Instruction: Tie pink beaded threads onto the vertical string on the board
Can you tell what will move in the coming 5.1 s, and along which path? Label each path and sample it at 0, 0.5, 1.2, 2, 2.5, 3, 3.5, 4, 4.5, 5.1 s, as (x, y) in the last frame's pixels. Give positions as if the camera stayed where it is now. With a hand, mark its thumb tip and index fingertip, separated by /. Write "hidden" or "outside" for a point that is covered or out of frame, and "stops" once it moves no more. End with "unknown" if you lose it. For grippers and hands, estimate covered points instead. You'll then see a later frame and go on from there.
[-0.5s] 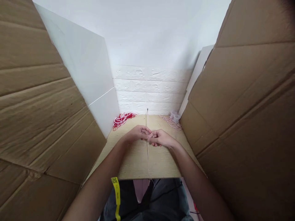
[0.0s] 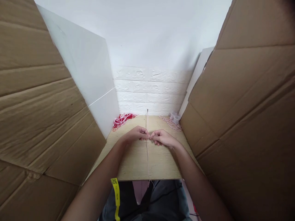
thin pink thread: (149, 137) (149, 137) (160, 128) (156, 135) (150, 132) stops
left hand: (150, 137)/(149, 139) (149, 136)/(148, 140) (148, 138)/(146, 140) (148, 141)/(143, 144) (147, 133)/(138, 138) stops
right hand: (150, 139)/(151, 141) (152, 138)/(152, 140) (181, 118)/(180, 123) (170, 131)/(171, 134) (158, 132)/(156, 126) (155, 135)/(153, 128) (156, 135)/(153, 132) (157, 137)/(156, 138) stops

